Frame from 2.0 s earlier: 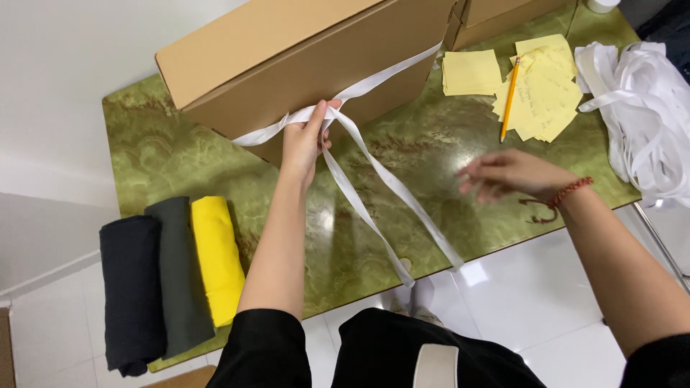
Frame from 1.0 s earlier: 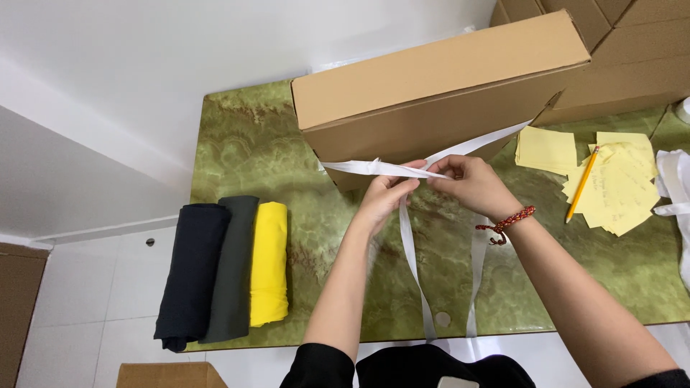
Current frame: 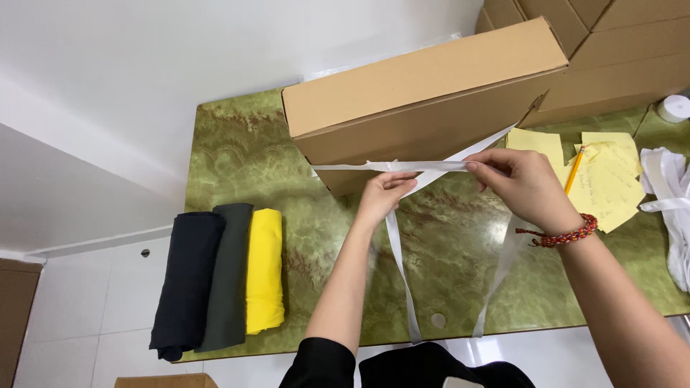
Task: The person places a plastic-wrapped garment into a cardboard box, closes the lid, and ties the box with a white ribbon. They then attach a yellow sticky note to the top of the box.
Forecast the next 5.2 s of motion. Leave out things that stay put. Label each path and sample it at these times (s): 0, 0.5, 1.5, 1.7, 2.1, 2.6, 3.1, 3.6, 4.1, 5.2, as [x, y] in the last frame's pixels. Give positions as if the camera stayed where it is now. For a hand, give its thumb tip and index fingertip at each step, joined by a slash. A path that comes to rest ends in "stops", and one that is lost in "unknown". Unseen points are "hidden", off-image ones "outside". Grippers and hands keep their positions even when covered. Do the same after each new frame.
long white ribbon: [423, 170] [424, 170] [431, 169] [430, 161] [417, 152] [419, 146] [421, 153] [421, 154] [421, 145] [413, 136]
left hand: [417, 182]/[417, 175] [411, 178]/[413, 180] [332, 147]/[355, 145] outside outside [343, 100]/[317, 100] outside [409, 145]/[400, 125] [411, 110]/[401, 114] [410, 77]/[404, 78]
right hand: [471, 165]/[464, 171] [511, 171]/[507, 177] [434, 199]/[429, 199] [430, 196]/[427, 204] [429, 191]/[425, 200] [430, 188]/[423, 189] [428, 192]/[425, 192] [433, 193]/[429, 193] [429, 188]/[423, 190] [407, 167]/[400, 172]

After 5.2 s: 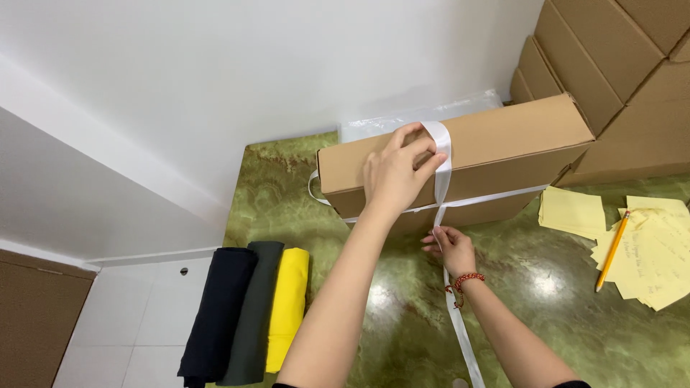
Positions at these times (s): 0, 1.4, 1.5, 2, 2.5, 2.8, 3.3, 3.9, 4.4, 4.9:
cardboard box: [453, 164] [451, 166] [452, 165] [454, 179] [446, 159] [439, 173] [424, 278] [419, 316] [425, 309] [425, 286]
long white ribbon: [442, 204] [444, 208] [444, 207] [440, 218] [435, 203] [420, 214] [374, 373] [385, 288] [405, 302] [427, 288]
left hand: [438, 159]/[432, 158] [458, 189]/[439, 127] [455, 185]/[441, 124] [446, 200]/[446, 134] [422, 186]/[409, 86] [383, 223]/[382, 106] outside/[353, 229] outside/[394, 356] [420, 375]/[435, 372] [430, 369]/[447, 358]
right hand: [436, 228]/[429, 231] [430, 251]/[428, 247] [432, 251]/[430, 247] [432, 267]/[431, 262] [442, 253]/[441, 259] [459, 238]/[447, 229] [494, 278]/[440, 256] [441, 183]/[414, 187] [453, 214]/[430, 201] [490, 379]/[480, 341]

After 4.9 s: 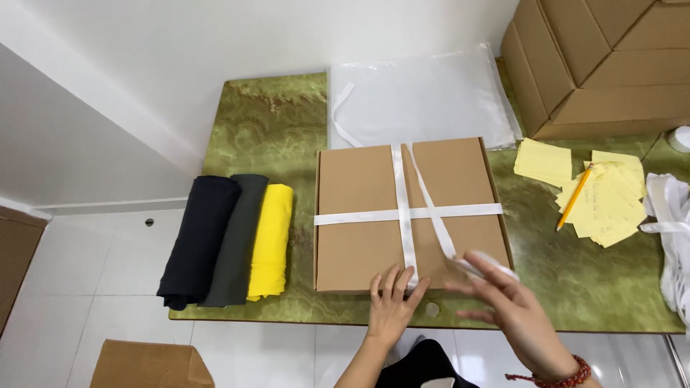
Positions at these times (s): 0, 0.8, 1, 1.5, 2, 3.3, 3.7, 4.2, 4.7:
long white ribbon: [415, 213] [410, 218] [410, 217] [406, 217] [408, 212] [414, 211] [420, 222] [434, 240] [460, 245]
left hand: [409, 290]/[427, 278] [414, 286]/[414, 272] [408, 276]/[412, 267] [410, 251]/[410, 247] [397, 186]/[398, 180] [391, 186]/[398, 187] [432, 260]/[436, 262] [477, 329]/[464, 313] [471, 234]/[460, 219]
right hand: [471, 281]/[462, 255] [418, 173]/[419, 186] [421, 168]/[418, 175] [423, 176]/[424, 170] [438, 112]/[428, 127] [427, 285]/[413, 288] [449, 354]/[435, 365] [465, 383]/[448, 343] [461, 332]/[447, 303]

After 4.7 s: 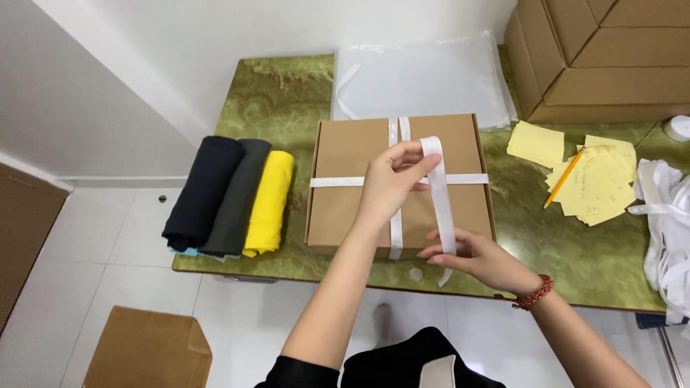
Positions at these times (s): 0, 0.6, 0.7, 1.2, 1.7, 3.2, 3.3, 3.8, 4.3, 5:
long white ribbon: [433, 178] [397, 153] [395, 157] [398, 163] [399, 168] [389, 175] [387, 173] [390, 174] stops
left hand: [439, 158]/[433, 149] [425, 91]/[423, 69] [417, 78]/[420, 41] [384, 165]/[387, 161] [391, 182]/[394, 176] [369, 190]/[373, 191] [362, 184]/[370, 191] [373, 201]/[380, 209] [385, 199]/[384, 190] [393, 208]/[392, 206]
right hand: [431, 262]/[423, 240] [414, 159]/[416, 169] [413, 123]/[413, 131] [412, 132]/[411, 141] [408, 145]/[408, 152] [391, 235]/[381, 247] [395, 241]/[379, 254] [397, 285]/[383, 288] [400, 192]/[400, 192] [389, 172]/[388, 183]

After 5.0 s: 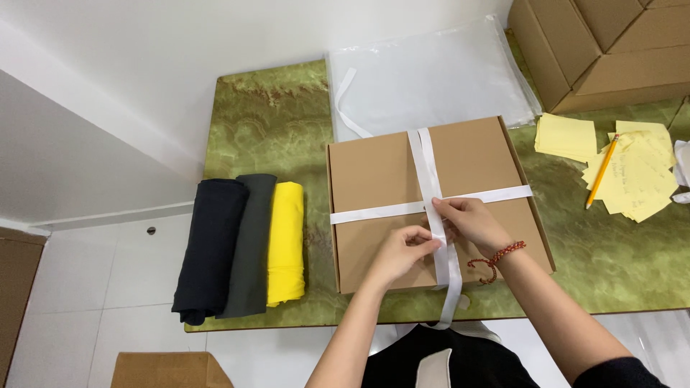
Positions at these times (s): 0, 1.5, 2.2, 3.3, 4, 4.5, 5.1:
left hand: [440, 244]/[435, 239] [393, 117]/[372, 109] [401, 145]/[388, 124] [412, 150]/[400, 131] [444, 194]/[431, 191] [415, 181]/[415, 185] [393, 162]/[388, 159]
right hand: [428, 203]/[425, 213] [453, 157]/[442, 143] [421, 121]/[416, 118] [443, 236]/[460, 214] [453, 179]/[439, 181] [427, 221]/[422, 221] [440, 312]/[444, 314]

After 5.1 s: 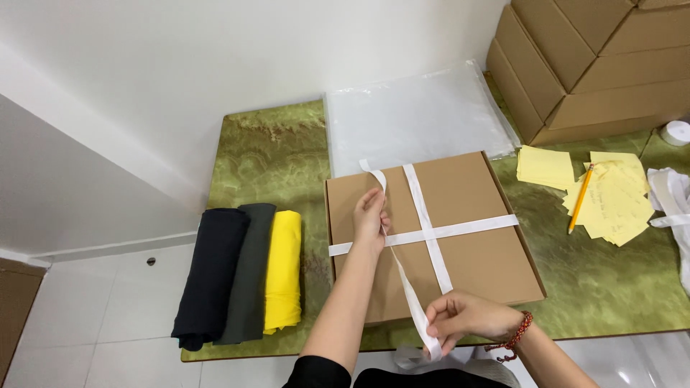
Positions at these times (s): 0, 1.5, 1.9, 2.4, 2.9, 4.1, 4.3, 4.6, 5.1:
long white ribbon: [418, 237] [430, 249] [424, 241] [419, 236] [413, 236] [417, 230] [419, 228] stops
left hand: [382, 193]/[378, 190] [404, 305]/[404, 300] [393, 261]/[397, 255] [401, 225]/[396, 210] [402, 198]/[402, 193] [402, 159]/[403, 161] [393, 137]/[394, 144] [387, 150]/[386, 165] [438, 260]/[416, 244]
right hand: [427, 334]/[430, 337] [427, 287]/[415, 301] [418, 275]/[406, 286] [406, 250]/[396, 263] [410, 224]/[412, 215] [399, 158]/[400, 170] [396, 192]/[397, 197] [394, 162]/[397, 169] [399, 156]/[397, 161]

